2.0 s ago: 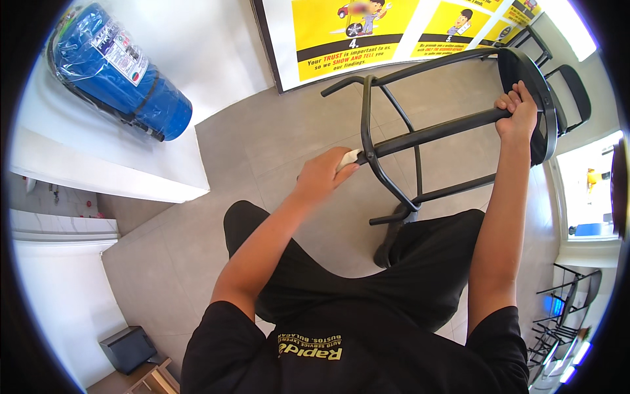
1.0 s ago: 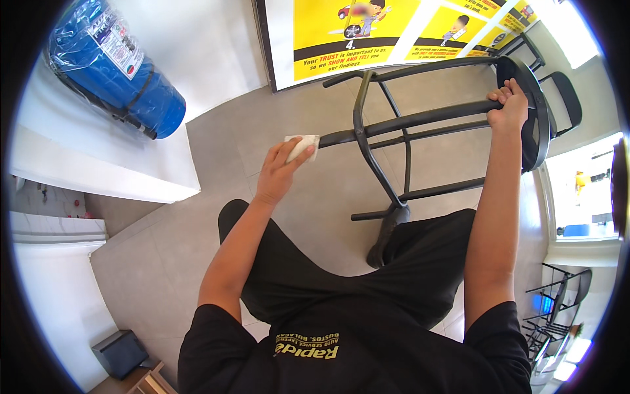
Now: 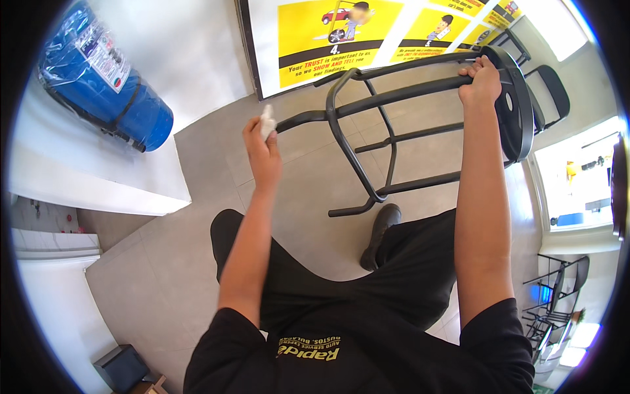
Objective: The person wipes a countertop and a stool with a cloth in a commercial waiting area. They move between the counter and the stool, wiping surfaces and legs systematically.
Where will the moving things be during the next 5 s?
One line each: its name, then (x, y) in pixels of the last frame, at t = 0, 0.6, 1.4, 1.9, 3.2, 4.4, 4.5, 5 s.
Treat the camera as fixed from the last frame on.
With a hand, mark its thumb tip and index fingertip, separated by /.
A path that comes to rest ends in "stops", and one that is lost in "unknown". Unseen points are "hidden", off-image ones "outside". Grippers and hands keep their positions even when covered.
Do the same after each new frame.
black metal bar stool: (418, 116) (421, 120) (419, 120) (420, 135) (393, 130) (387, 136) (386, 134) (382, 131)
off-white cleaning cloth: (267, 124) (330, 131) (341, 150) (349, 225) (316, 173) (283, 178) (275, 160) (320, 141)
left hand: (273, 131)/(262, 118) (339, 123)/(335, 127) (336, 134)/(346, 137) (353, 218)/(348, 218) (316, 160)/(322, 166) (287, 164)/(277, 175) (290, 156)/(277, 165) (322, 147)/(313, 150)
right hand: (482, 58)/(476, 58) (488, 63)/(482, 64) (492, 74)/(484, 73) (484, 71)/(479, 77) (471, 117)/(469, 124) (365, 36)/(369, 51) (368, 36)/(371, 51) (371, 45)/(375, 61)

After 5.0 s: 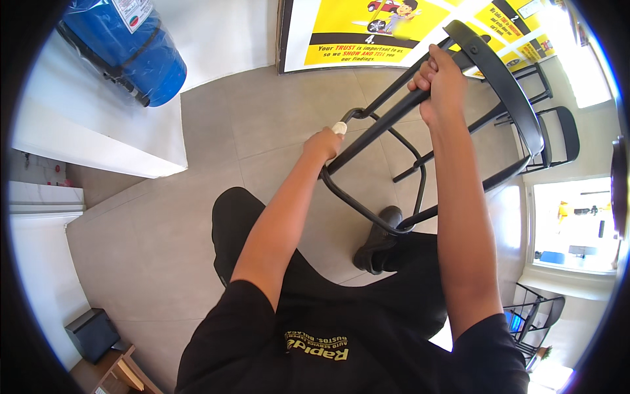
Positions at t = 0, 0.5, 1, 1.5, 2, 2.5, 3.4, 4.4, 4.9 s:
black metal bar stool: (421, 136) (411, 135) (415, 132) (408, 139) (411, 141) (411, 130) (419, 116) (438, 117) (442, 121)
off-white cleaning cloth: (339, 129) (347, 116) (349, 112) (333, 133) (328, 155) (349, 187) (307, 162) (308, 167) (309, 106)
left hand: (340, 135)/(329, 136) (346, 122)/(340, 119) (351, 119)/(342, 114) (334, 140)/(324, 137) (322, 172)/(320, 151) (332, 193)/(340, 179) (316, 183)/(303, 159) (309, 179)/(303, 161) (318, 115)/(315, 96)
right hand: (431, 47)/(431, 64) (425, 52)/(425, 73) (425, 55)/(421, 76) (421, 59)/(413, 74) (428, 39)/(420, 55) (432, 31)/(426, 42) (432, 25)/(425, 33) (415, 26)/(409, 40) (422, 28)/(416, 42)

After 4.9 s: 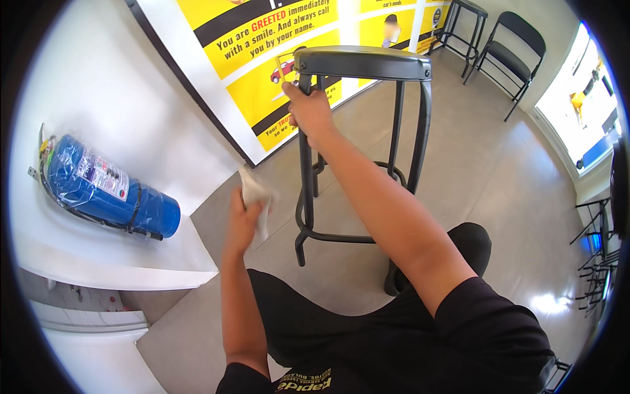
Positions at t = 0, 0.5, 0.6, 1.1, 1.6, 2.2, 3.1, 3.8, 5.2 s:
black metal bar stool: (360, 143) (364, 140) (359, 142) (364, 135) (361, 140) (357, 147) (358, 156) (358, 158) (363, 155)
off-white cleaning cloth: (256, 197) (312, 110) (301, 106) (298, 118) (319, 111) (307, 109) (305, 169) (328, 107) (314, 131)
left hand: (263, 200)/(259, 186) (308, 93)/(302, 90) (299, 94)/(300, 90) (277, 95)/(296, 90) (291, 98)/(300, 95) (322, 83)/(314, 89) (339, 92)/(324, 90) (324, 82)/(319, 91) (322, 82)/(314, 94)
right hand: (290, 84)/(295, 99) (308, 79)/(298, 90) (296, 88)/(295, 97) (304, 94)/(313, 95) (331, 77)/(321, 80) (290, 108)/(309, 89) (300, 195)/(300, 183) (320, 136)/(327, 112) (298, 140)/(314, 131)

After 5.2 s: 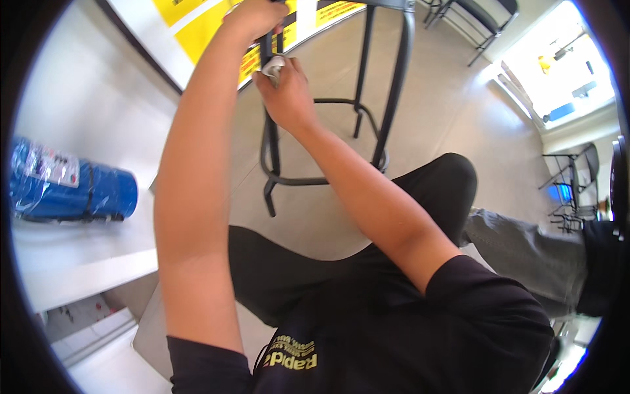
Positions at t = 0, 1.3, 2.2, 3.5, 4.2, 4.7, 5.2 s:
black metal bar stool: (330, 89) (308, 102) (158, 153) (159, 142) (150, 145) (158, 147) (164, 130)
off-white cleaning cloth: (274, 67) (391, 49) (193, 95) (204, 81) (198, 117) (243, 166) (425, 120)
left hand: (282, 16)/(273, 29) (260, 33)/(253, 36) (118, 183)/(108, 182) (123, 169)/(104, 163) (114, 188)/(100, 181) (107, 198)/(104, 199) (216, 312)/(205, 307)
right hand: (258, 78)/(274, 68) (369, 51)/(374, 41) (185, 116)/(181, 101) (200, 91)/(198, 79) (191, 129)/(191, 104) (249, 167)/(238, 147) (418, 130)/(412, 122)

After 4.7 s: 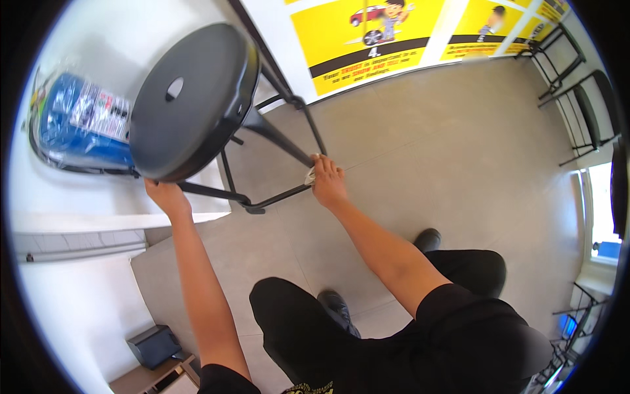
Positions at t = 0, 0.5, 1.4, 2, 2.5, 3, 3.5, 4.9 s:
black metal bar stool: (231, 133) (248, 139) stops
off-white cleaning cloth: (311, 176) (496, 222) hidden hidden hidden hidden hidden (593, 148)
left hand: (162, 162)/(160, 159) (224, 296)/(217, 282) (536, 343)/(519, 317) unknown
right hand: (316, 179)/(314, 156) (485, 231)/(484, 217) unknown

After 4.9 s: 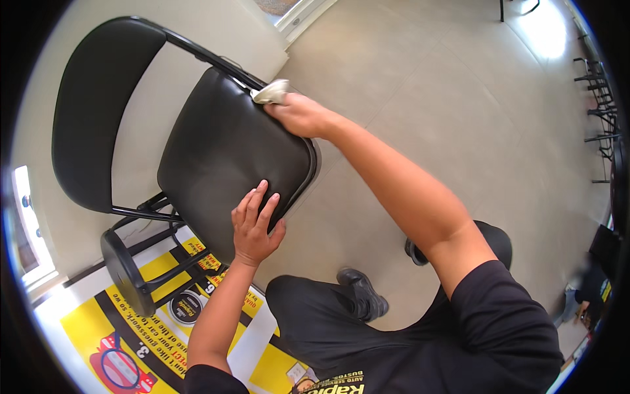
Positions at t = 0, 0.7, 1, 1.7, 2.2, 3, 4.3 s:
off-white cleaning cloth: (271, 93) (232, 166) (233, 176) (237, 202) (130, 213) (204, 215) hidden
left hand: (277, 218)/(276, 194) (238, 219)/(226, 192) (241, 203)/(233, 176) (265, 192)/(275, 168) (122, 219)/(122, 201) (199, 183)/(193, 170) (432, 115)/(439, 110)
right hand: (266, 108)/(271, 109) (237, 187)/(248, 159) (239, 205)/(245, 176) (229, 198)/(229, 179) (143, 143)/(154, 133) (236, 153)/(229, 126) (554, 320)/(564, 306)

